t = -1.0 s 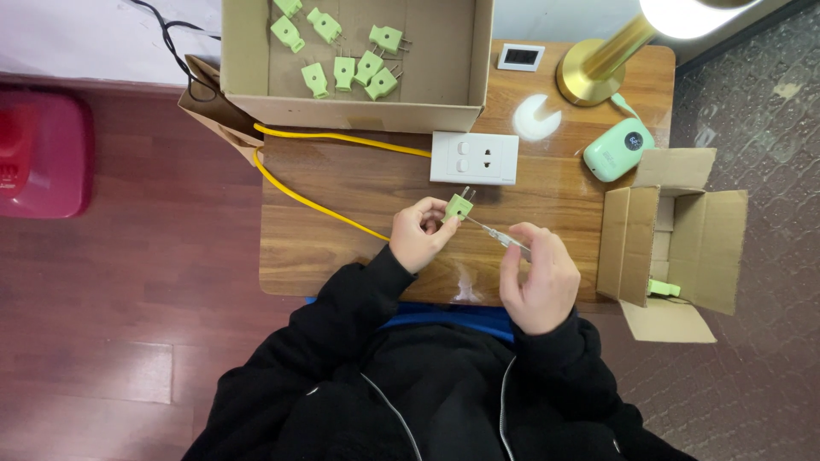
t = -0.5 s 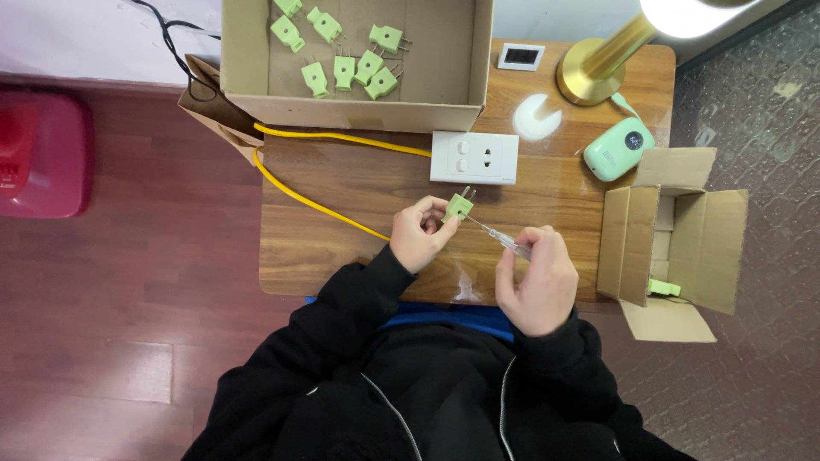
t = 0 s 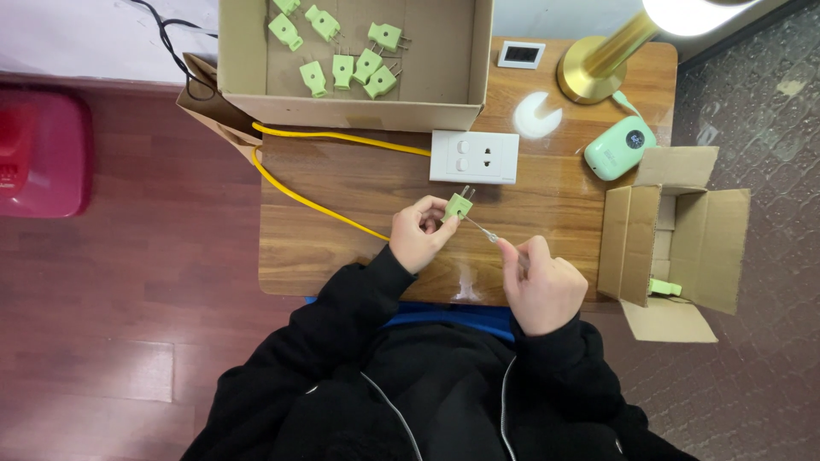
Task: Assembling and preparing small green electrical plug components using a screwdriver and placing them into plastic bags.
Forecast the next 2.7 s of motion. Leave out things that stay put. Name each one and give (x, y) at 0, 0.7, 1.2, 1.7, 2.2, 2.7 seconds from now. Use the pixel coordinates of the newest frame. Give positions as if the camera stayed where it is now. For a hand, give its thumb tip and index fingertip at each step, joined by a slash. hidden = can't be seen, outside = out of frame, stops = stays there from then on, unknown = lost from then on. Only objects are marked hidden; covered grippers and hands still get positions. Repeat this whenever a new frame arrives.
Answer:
right hand: (502, 243)/(521, 262) (502, 243)/(514, 254) (509, 250)/(513, 248) (499, 243)/(513, 257) (508, 243)/(512, 243) (508, 242)/(518, 251)

